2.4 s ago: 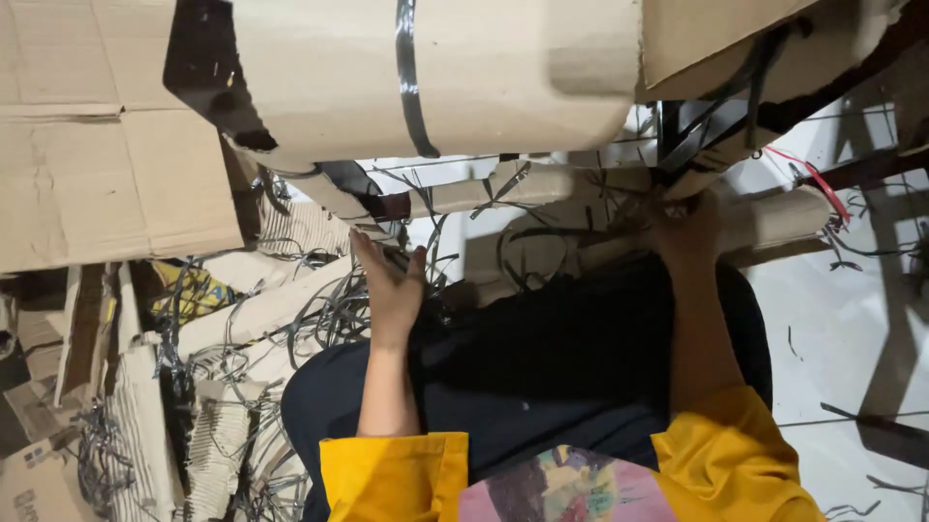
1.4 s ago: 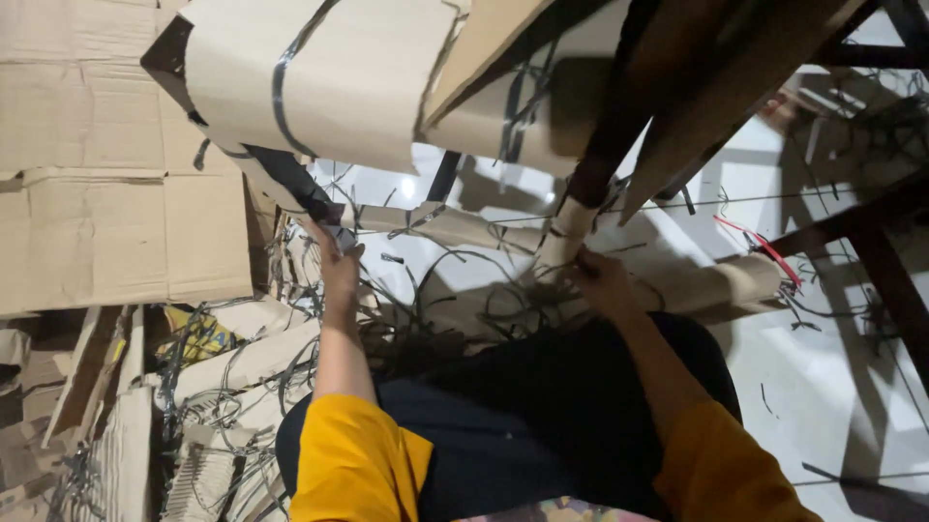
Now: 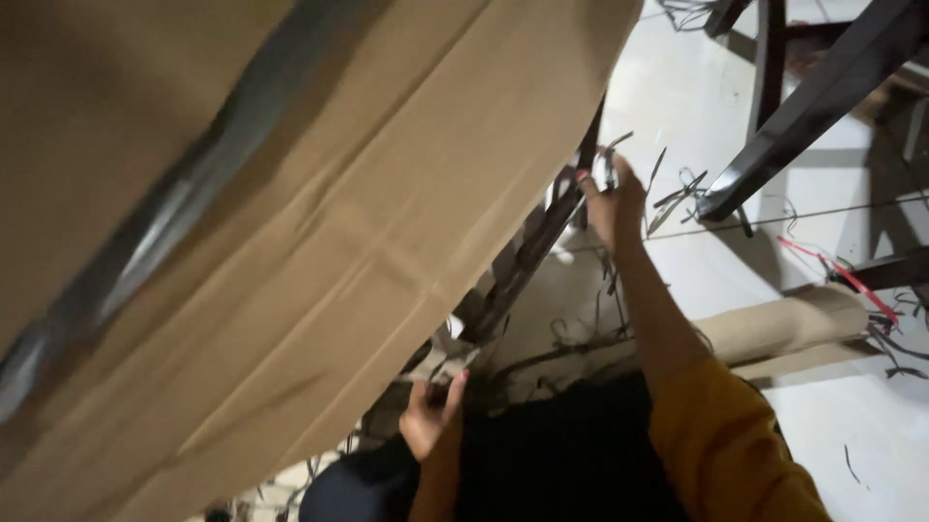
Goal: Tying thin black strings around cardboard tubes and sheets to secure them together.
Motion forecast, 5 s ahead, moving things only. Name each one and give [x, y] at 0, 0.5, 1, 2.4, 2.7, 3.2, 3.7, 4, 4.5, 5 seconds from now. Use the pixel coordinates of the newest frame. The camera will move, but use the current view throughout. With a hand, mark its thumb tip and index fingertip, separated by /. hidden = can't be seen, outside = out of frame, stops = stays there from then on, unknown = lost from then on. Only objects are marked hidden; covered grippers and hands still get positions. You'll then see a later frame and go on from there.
dark wooden chair wrapped in cardboard: [319, 218] [352, 162] [382, 146] [382, 170] [383, 227] [363, 234] stops
rolled cardboard tube: [769, 328] [769, 328] [769, 328] [769, 328] [769, 328] [769, 328] [769, 328] [748, 336] [747, 325] [741, 355]
small dark metal snips: [607, 171] [603, 150] [655, 220] [572, 307] [570, 310] [592, 331] [617, 320] hidden hidden hidden
left hand: [462, 374]/[444, 390] [440, 384]/[437, 415] [435, 380]/[434, 385] [405, 308]/[361, 307] [493, 402]/[490, 372] [522, 437]/[524, 418] [523, 444]/[524, 425] [521, 438]/[522, 413] [518, 443]/[520, 406] [514, 429]/[503, 398]
right hand: [584, 174]/[605, 150] [560, 164]/[573, 147] [624, 230]/[637, 193] [544, 315]/[558, 306] [550, 310]/[555, 286] [575, 341]/[585, 319] [619, 331]/[613, 308] [608, 342]/[596, 340] [597, 356]/[595, 357] [608, 363]/[624, 334]

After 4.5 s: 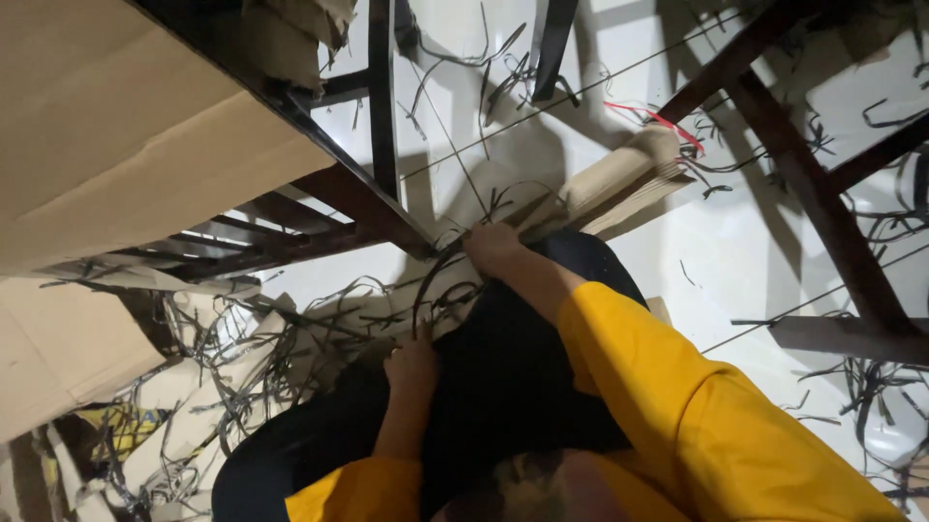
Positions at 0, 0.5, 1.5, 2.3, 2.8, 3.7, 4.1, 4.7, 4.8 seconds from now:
rolled cardboard tube: [595, 181] [572, 203] [320, 275] [341, 224] [357, 213] [347, 219] [349, 225] [357, 221] [356, 219]
thin black string: hidden hidden hidden hidden hidden [423, 265] [399, 267] stops
small dark metal snips: hidden hidden [314, 209] [422, 227] [431, 220] [432, 236] [428, 236] [434, 234] [436, 229]
left hand: [428, 355]/[422, 323] [418, 344]/[403, 321] [469, 318]/[484, 307] [455, 296]/[434, 278] [483, 306]/[492, 294] [441, 310]/[416, 275] [453, 322]/[444, 323] [409, 352]/[385, 317] [380, 335]/[362, 307]
right hand: [478, 253]/[479, 254] [457, 244]/[466, 212] [286, 272]/[299, 226] [401, 239]/[408, 244] [409, 228]/[415, 226] [417, 247]/[409, 235] [418, 246]/[413, 242] [420, 248]/[419, 237] [419, 248]/[418, 228]

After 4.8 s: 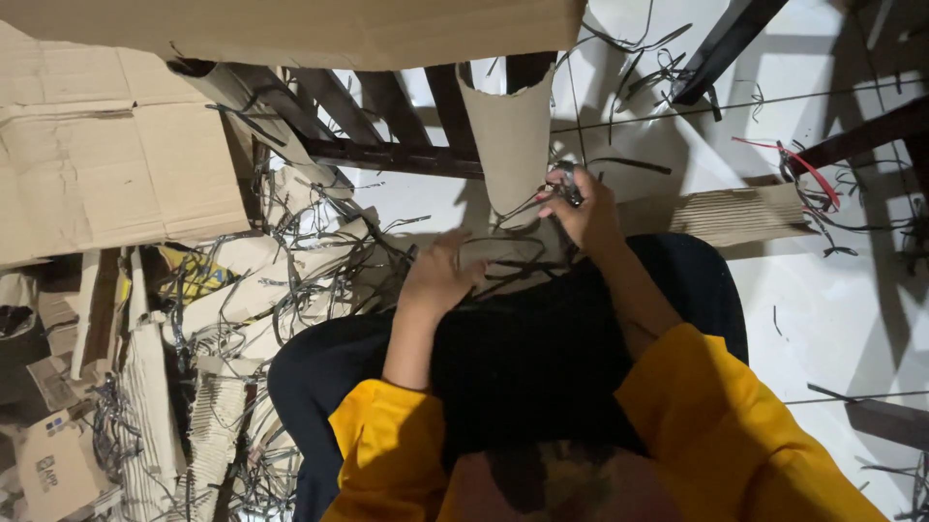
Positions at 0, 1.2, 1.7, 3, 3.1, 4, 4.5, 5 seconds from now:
rolled cardboard tube: [511, 142] [507, 127] [507, 127] [532, 123] [533, 121] [534, 142] stops
thin black string: [523, 207] [575, 175] [554, 182] [664, 52] [659, 51] [572, 80] [555, 74] [547, 47]
left hand: [489, 264]/[473, 234] [521, 228]/[518, 224] [537, 189]/[542, 183] [549, 173]/[493, 122] [545, 164]/[499, 116] [513, 168]/[504, 138] [497, 164]/[466, 140] [486, 155]/[455, 133]
right hand: [543, 198]/[549, 178] [631, 204]/[642, 158] [560, 191]/[560, 176] [754, 53]/[749, 65] [740, 52]/[733, 65] [584, 53]/[567, 58] [553, 44]/[544, 44] [530, 49]/[526, 49]

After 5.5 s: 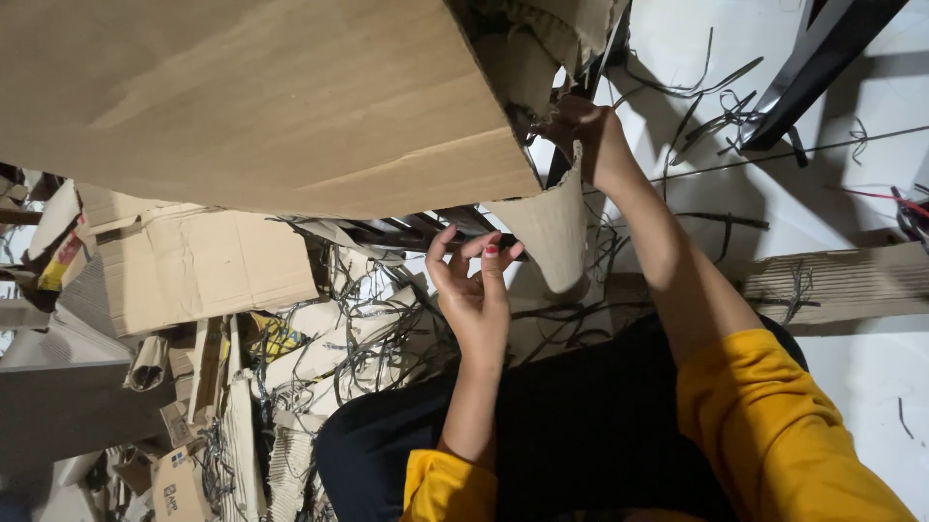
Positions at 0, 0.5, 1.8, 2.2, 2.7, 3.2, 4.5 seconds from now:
rolled cardboard tube: [549, 236] [549, 236] [549, 236] [549, 236] [539, 226] [535, 215] [538, 267]
thin black string: [559, 130] [576, 122] [491, 247] [483, 240] [488, 302] [527, 298] [572, 217]
left hand: [489, 250]/[457, 231] [521, 258]/[479, 233] [493, 252]/[456, 238] [472, 259]/[484, 235] [487, 305]/[506, 279] [530, 314]/[561, 319] [540, 225]/[542, 215]
right hand: [532, 124]/[562, 137] [588, 106]/[574, 109] [566, 147]/[545, 153] [609, 150]/[595, 161] [515, 244]/[565, 155] [529, 218]/[564, 202] [575, 231]/[614, 208]

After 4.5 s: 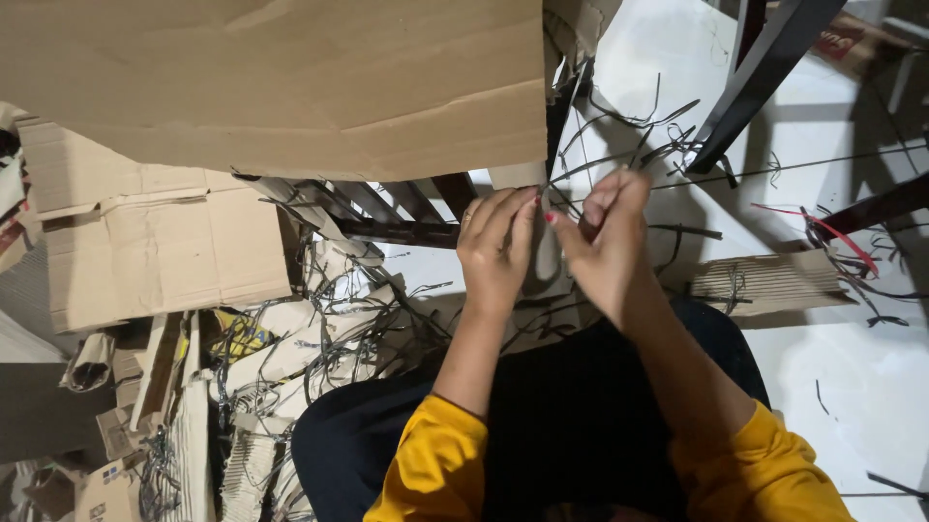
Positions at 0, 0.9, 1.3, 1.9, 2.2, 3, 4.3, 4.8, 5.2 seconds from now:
rolled cardboard tube: [537, 225] [538, 226] [537, 185] stops
thin black string: [559, 196] [514, 200] [499, 196] [492, 189] [497, 198] [508, 210] [509, 208] [520, 186] [522, 188]
left hand: [533, 200]/[536, 190] [527, 196]/[530, 204] [514, 187]/[516, 196] [491, 182]/[492, 182] [493, 186]/[497, 186] [499, 220]/[495, 211] [466, 228]/[464, 233] [451, 212]/[442, 230] [436, 231]/[445, 230]
right hand: [558, 213]/[593, 192] [537, 199]/[530, 201] [532, 184]/[514, 184] [510, 171]/[504, 175] [540, 192]/[523, 193] [516, 217]/[511, 218] [511, 191]/[525, 189] [574, 130]/[571, 147] [562, 129]/[555, 147]

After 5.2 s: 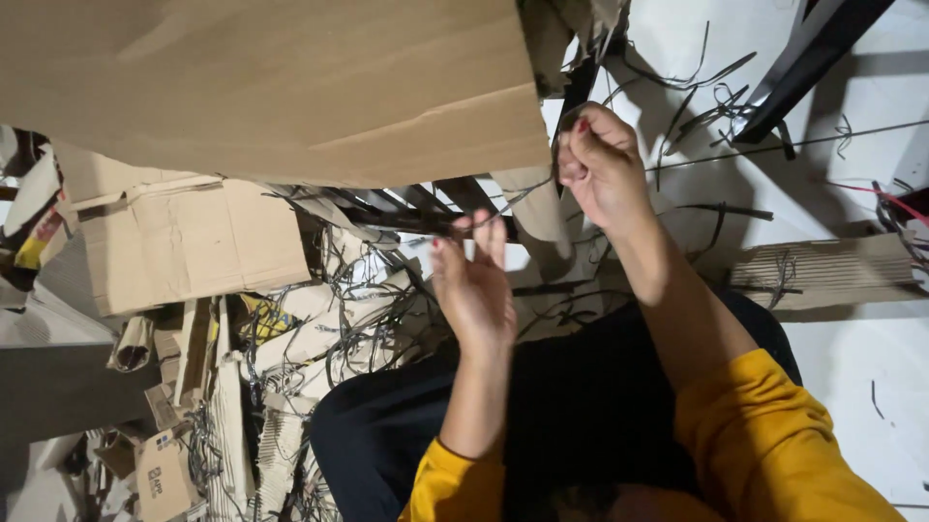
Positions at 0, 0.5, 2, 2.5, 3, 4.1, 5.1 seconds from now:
thin black string: [534, 188] [534, 187] [545, 187] [572, 190] [545, 190] stops
left hand: [440, 237]/[450, 237] [510, 211]/[494, 195] [536, 187]/[535, 189] [567, 230]/[560, 182] [530, 216]/[510, 199] [524, 206]/[475, 202] [539, 207]/[494, 199]
right hand: [581, 119]/[574, 139] [588, 122]/[574, 142] [559, 186]/[557, 189] [583, 170]/[565, 201] [553, 191]/[546, 191] stops

